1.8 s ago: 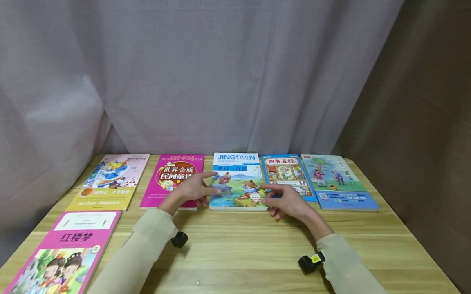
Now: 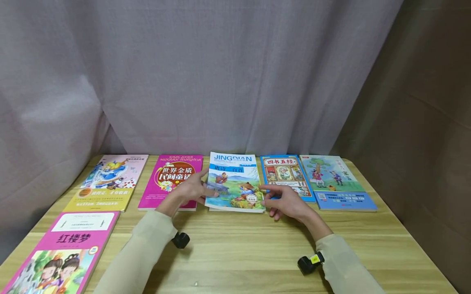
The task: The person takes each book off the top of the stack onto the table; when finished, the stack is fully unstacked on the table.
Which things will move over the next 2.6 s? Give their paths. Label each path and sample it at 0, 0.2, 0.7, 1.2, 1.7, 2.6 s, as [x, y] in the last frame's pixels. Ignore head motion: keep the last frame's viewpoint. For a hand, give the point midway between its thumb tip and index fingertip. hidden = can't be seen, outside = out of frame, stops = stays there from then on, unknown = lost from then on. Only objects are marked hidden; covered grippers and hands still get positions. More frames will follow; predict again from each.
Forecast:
blue and white JINGDIAN poetry book: [234, 181] [231, 181] [221, 179] [211, 178] [192, 181] hidden
left hand: [222, 180] [219, 178] [210, 174] [200, 172] [175, 177] unknown

